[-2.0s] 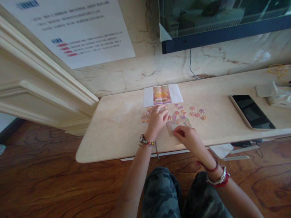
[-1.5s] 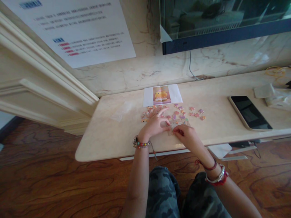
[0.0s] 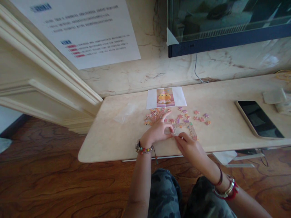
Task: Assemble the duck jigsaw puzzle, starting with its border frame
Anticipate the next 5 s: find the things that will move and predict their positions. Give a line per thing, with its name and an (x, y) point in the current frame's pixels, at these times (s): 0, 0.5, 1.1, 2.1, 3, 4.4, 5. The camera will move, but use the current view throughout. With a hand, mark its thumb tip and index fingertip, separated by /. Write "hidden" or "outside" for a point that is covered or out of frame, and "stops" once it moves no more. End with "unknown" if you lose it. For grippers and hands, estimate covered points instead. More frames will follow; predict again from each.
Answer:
pink and purple jigsaw piece: (206, 116) (206, 116) (206, 116) (206, 116) (206, 116) (203, 115) (190, 133)
left hand: (172, 135)/(172, 134) (173, 135)/(173, 135) (172, 134)/(173, 137) (173, 137)/(174, 137) (182, 136)/(183, 131) (171, 134)/(173, 129) (169, 135)/(172, 132)
right hand: (179, 142)/(176, 141) (178, 139)/(174, 139) (180, 141)/(174, 141) (178, 141)/(174, 140) (203, 133)/(198, 133) (203, 119)/(201, 119) (193, 135)/(190, 136)

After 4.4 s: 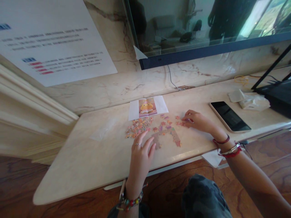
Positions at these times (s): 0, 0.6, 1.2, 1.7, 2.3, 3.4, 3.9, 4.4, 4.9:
pink and purple jigsaw piece: (184, 119) (172, 139) (185, 126) (188, 126) (188, 126) (188, 126) hidden hidden hidden
orange and pink jigsaw piece: hidden hidden hidden hidden hidden hidden hidden (186, 126) (178, 143)
left hand: (154, 144)/(155, 139) (152, 146)/(155, 142) (161, 148)/(164, 144) (163, 148)/(166, 145) (159, 146)/(160, 143) (157, 146)/(159, 142) (156, 146)/(158, 142) (155, 146)/(157, 142) (169, 145)/(179, 139)
right hand: (184, 124)/(182, 124) (175, 142)/(173, 143) (187, 126)/(184, 125) (192, 122)/(189, 121) (191, 124)/(189, 122) (191, 121)/(188, 120) (187, 129)/(184, 124) (186, 127)/(185, 126) (180, 149)/(179, 147)

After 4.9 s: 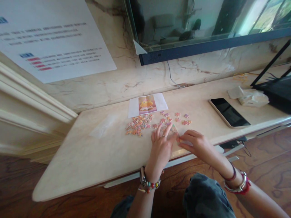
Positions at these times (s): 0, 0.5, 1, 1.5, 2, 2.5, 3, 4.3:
orange and pink jigsaw piece: (178, 139) (178, 136) (178, 136) (189, 138) (186, 139) (179, 138) (177, 137) (166, 145)
left hand: (169, 141)/(179, 134) (169, 141)/(178, 136) (170, 140)/(179, 135) (169, 141)/(179, 137) (174, 137)/(178, 137) (171, 134)/(177, 134) (173, 133)/(176, 134) (154, 147)/(159, 143)
right hand: (179, 144)/(179, 143) (185, 141)/(179, 140) (186, 144)/(178, 142) (194, 143)/(190, 137) (189, 140)/(185, 135) (183, 142)/(180, 138) (182, 142)/(178, 141) (166, 147)/(166, 144)

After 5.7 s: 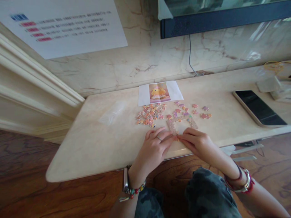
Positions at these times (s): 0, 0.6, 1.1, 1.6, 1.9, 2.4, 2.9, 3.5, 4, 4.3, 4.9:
pink jigsaw piece: (203, 116) (203, 116) (202, 118) (203, 128) (198, 130) stops
yellow-orange jigsaw piece: (208, 116) (208, 116) (208, 116) (208, 116) (208, 116) (208, 116) (208, 116) (209, 116) (211, 119) (210, 120) (212, 121)
left hand: (170, 145)/(177, 139) (166, 141)/(175, 135) (174, 141)/(180, 135) (187, 137)/(190, 132) (192, 131)/(195, 130) (189, 132)/(195, 131) (188, 128)/(193, 127) (174, 134)/(174, 123) (173, 132)/(174, 122) (172, 131)/(174, 120) (168, 132)/(170, 122)
right hand: (183, 140)/(178, 143) (206, 117)/(202, 113) (203, 118)/(203, 117) (207, 131)/(203, 125) (205, 134)/(200, 133) (206, 132)/(198, 133) (211, 131)/(202, 129) (213, 120)/(207, 117) (214, 121)/(211, 120) (215, 122)/(208, 116) (215, 122)/(213, 122)

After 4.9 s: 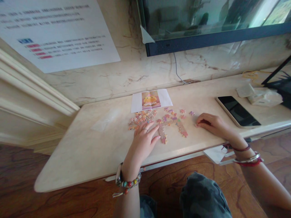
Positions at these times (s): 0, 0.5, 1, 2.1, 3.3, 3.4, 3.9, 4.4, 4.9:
orange jigsaw piece: hidden hidden hidden (175, 110) (185, 137) (185, 138) (187, 140) (187, 143) (185, 139)
left hand: (157, 136)/(159, 127) (159, 138)/(160, 128) (161, 139)/(161, 127) (154, 132)/(157, 129) (162, 140)/(162, 133) (162, 140)/(162, 132) (162, 140)/(163, 132) (162, 141)/(163, 132) (165, 140)/(166, 133)
right hand: (199, 125)/(198, 126) (197, 126)/(195, 123) (199, 127)/(195, 123) (176, 113)/(174, 114) (190, 140)/(189, 142) (190, 141)/(189, 143) (195, 142)/(190, 144) (193, 145)/(190, 144) (190, 141)/(187, 140)

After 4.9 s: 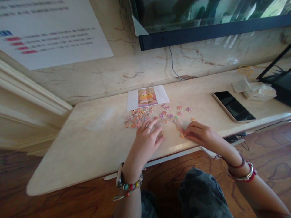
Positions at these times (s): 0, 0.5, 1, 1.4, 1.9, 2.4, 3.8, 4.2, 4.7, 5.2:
yellow-orange jigsaw piece: (193, 120) (193, 120) (193, 120) (194, 120) (189, 125) (186, 136) (186, 128) (180, 133) (175, 138) (166, 145)
left hand: (162, 137)/(163, 131) (182, 146)/(186, 140) (182, 144)/(184, 139) (175, 136)/(177, 129) (154, 134)/(156, 130) (156, 135)/(158, 130) (155, 136)/(158, 130) (155, 136)/(157, 130) (155, 136)/(157, 130) (156, 137)/(158, 132)
right hand: (187, 137)/(184, 136) (188, 135)/(185, 136) (193, 135)/(188, 133) (197, 123)/(193, 120) (196, 127)/(190, 125) (190, 137)/(187, 137) (189, 129)/(187, 127) (185, 134)/(178, 131) (176, 139)/(176, 136) (170, 142)/(170, 145)

